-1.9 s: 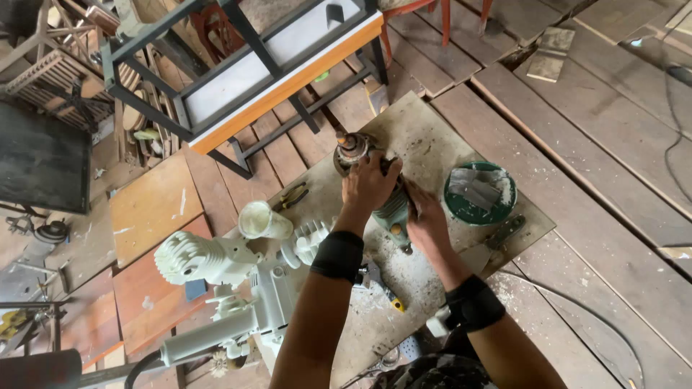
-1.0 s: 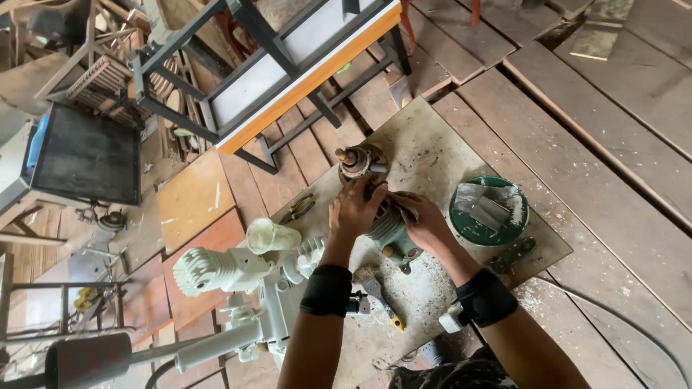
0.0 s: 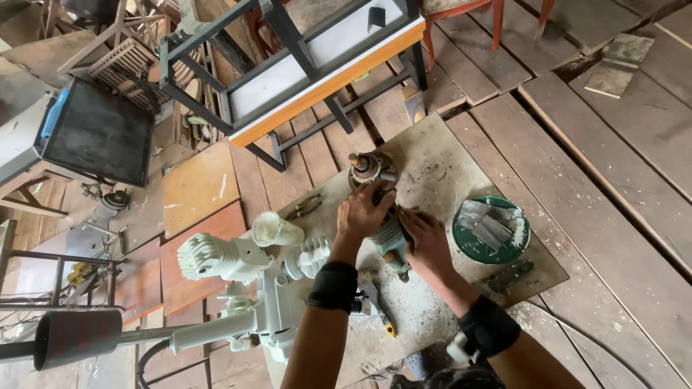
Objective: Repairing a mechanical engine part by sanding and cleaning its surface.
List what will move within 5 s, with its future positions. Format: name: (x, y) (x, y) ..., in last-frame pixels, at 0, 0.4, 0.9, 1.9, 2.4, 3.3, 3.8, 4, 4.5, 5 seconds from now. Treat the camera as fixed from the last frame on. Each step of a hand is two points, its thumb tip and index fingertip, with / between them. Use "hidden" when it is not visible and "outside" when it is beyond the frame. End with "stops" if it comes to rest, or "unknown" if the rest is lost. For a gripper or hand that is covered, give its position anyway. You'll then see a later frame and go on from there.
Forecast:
dark piece of sandpaper: (404, 219) (405, 215) (423, 210) (431, 201) (408, 219) (407, 218) (404, 223) (402, 212) (401, 218) (400, 226)
right hand: (411, 236)/(401, 211) (405, 220)/(397, 203) (426, 211)/(427, 209) (433, 207)/(433, 200) (402, 219)/(399, 205) (400, 225)/(394, 209) (403, 224)/(395, 215) (400, 215)/(395, 208) (405, 232)/(392, 219) (401, 238)/(389, 225)

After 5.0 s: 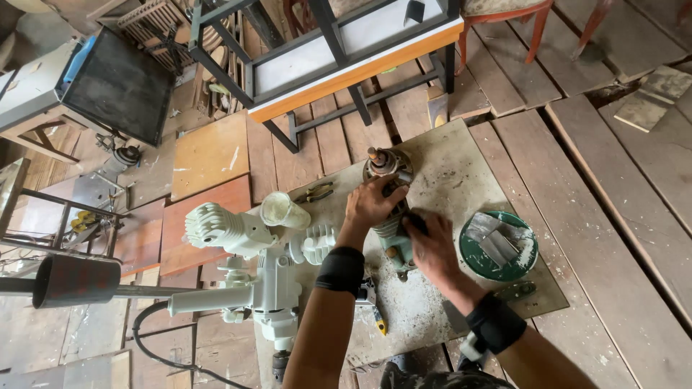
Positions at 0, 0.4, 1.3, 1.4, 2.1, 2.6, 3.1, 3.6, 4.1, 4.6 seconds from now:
green finned engine part: (393, 232) (394, 230) (391, 227) (391, 229) (390, 222) (389, 224) (392, 224) (395, 219) (405, 218) (408, 221)
dark piece of sandpaper: (415, 221) (421, 217) (416, 214) (417, 216) (408, 221) (403, 224) (404, 227) (417, 217) (389, 233) (384, 236)
left hand: (406, 190)/(395, 178) (405, 189)/(395, 175) (406, 185)/(400, 166) (412, 191)/(402, 170) (412, 185)/(405, 163) (412, 188)/(403, 164) (411, 189)/(403, 167) (414, 184)/(406, 166) stops
right hand: (415, 233)/(405, 219) (420, 229)/(411, 212) (409, 226)/(406, 206) (411, 227)/(409, 207) (401, 226)/(405, 209) (399, 233)/(399, 218) (396, 241)/(398, 220) (408, 235)/(415, 208) (387, 246)/(384, 226) (383, 246)/(377, 232)

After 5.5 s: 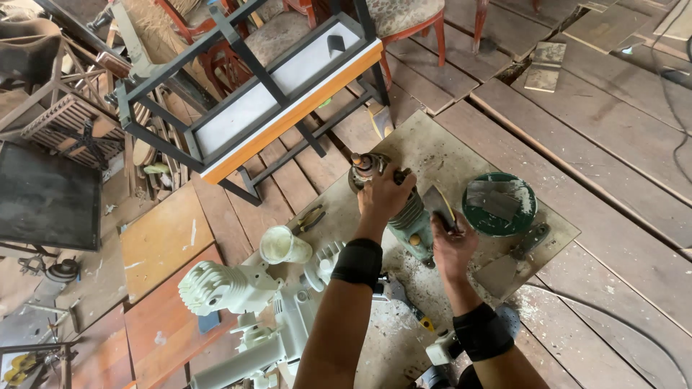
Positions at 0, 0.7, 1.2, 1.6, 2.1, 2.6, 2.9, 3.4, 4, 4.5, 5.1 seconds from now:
green finned engine part: (409, 219) (407, 221) (406, 220) (405, 217) (401, 217) (403, 216) (403, 221) (415, 216) (435, 211) (430, 216) (425, 227)
dark piece of sandpaper: (439, 206) (424, 199) (424, 205) (407, 217) (407, 208) (435, 226) (438, 202) (425, 190) (426, 191) (430, 200) (431, 230)
left hand: (414, 177)/(397, 164) (406, 170)/(395, 168) (405, 171)/(394, 168) (404, 171)/(392, 167) (403, 169)/(392, 167) (400, 173)/(396, 166) (408, 204)/(397, 163) (420, 197)/(399, 173) (438, 191)/(401, 182) (424, 188)/(410, 171) (424, 193)/(411, 187)
right hand: (435, 217)/(438, 212) (421, 202)/(420, 193) (423, 208)/(417, 192) (410, 240)/(411, 207) (407, 230)/(410, 204) (434, 229)/(429, 212) (440, 208)/(438, 194) (428, 196)/(425, 185) (432, 194)/(424, 187) (436, 212)/(424, 191) (438, 250)/(435, 217)

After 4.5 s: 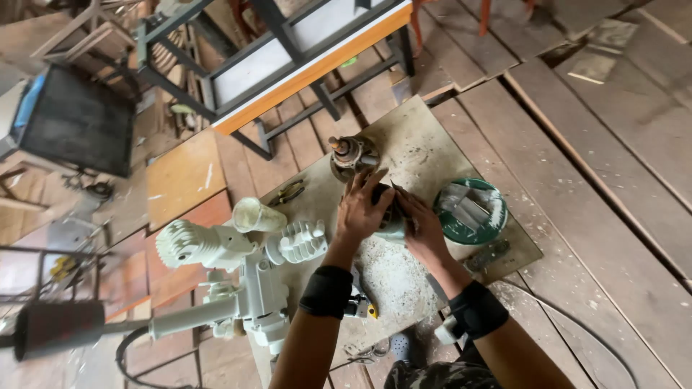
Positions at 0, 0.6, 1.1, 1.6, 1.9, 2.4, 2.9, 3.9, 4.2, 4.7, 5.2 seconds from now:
dark piece of sandpaper: (402, 201) (397, 231) (395, 229) (398, 204) (392, 205) (390, 200) (393, 201) (393, 203) (392, 209) (394, 207) (396, 203)
left hand: (392, 190)/(383, 168) (394, 194)/(386, 183) (394, 191)/(386, 183) (387, 190)/(382, 183) (383, 190)/(379, 182) (380, 190)/(377, 182) (380, 189)/(376, 178) (383, 189)/(377, 170) (388, 192)/(381, 173) stops
right hand: (405, 214)/(397, 191) (401, 251)/(402, 219) (401, 255)/(398, 224) (398, 211)/(394, 187) (396, 225)/(395, 202) (393, 212)/(391, 189) (391, 203)/(386, 186) (390, 215)/(391, 186) (402, 238)/(401, 202) (394, 213)/(399, 183) (398, 215)/(399, 187)

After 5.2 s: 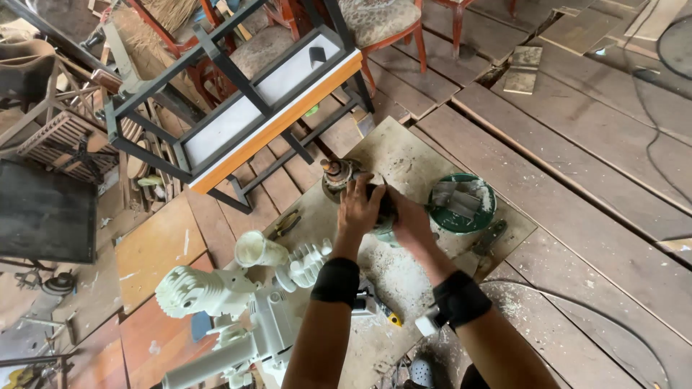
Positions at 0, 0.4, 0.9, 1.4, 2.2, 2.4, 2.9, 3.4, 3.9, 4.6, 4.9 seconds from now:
dark piece of sandpaper: (388, 199) (418, 213) (391, 208) (391, 201) (391, 191) (393, 191) (394, 190) (392, 188) (417, 193) (415, 185) (410, 184)
right hand: (392, 209)/(388, 184) (420, 226)/(409, 198) (399, 229)/(387, 200) (417, 253)/(397, 228) (404, 220)/(389, 196) (409, 217)/(393, 201) (403, 216)/(388, 197) (404, 221)/(389, 194) (434, 201)/(416, 192) (425, 188)/(421, 183) (418, 188)/(419, 183)

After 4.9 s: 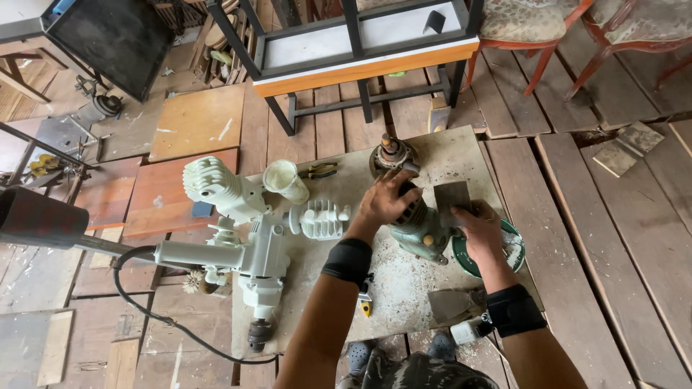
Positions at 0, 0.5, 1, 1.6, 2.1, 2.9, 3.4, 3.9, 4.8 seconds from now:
green finned engine part: (416, 225) (422, 227) (427, 231) (429, 231) (428, 230) (419, 227) (410, 224) (402, 223) (408, 229)
dark piece of sandpaper: (452, 201) (467, 209) (444, 207) (442, 206) (440, 207) (438, 210) (433, 223) (435, 225) (439, 214)
left hand: (420, 191)/(414, 172) (420, 194)/(416, 175) (430, 197)/(424, 178) (432, 201)/(427, 180) (434, 200)/(427, 179) (427, 195)/(421, 176) (418, 190)/(413, 171) (418, 190)/(415, 171) (418, 195)/(415, 177)
right hand: (458, 209)/(462, 205) (467, 214)/(463, 195) (438, 207)/(437, 200) (431, 214)/(430, 206) (439, 213)/(436, 206) (430, 221)/(432, 216) (417, 226)/(425, 220) (424, 223)/(441, 219) (428, 211)/(443, 203)

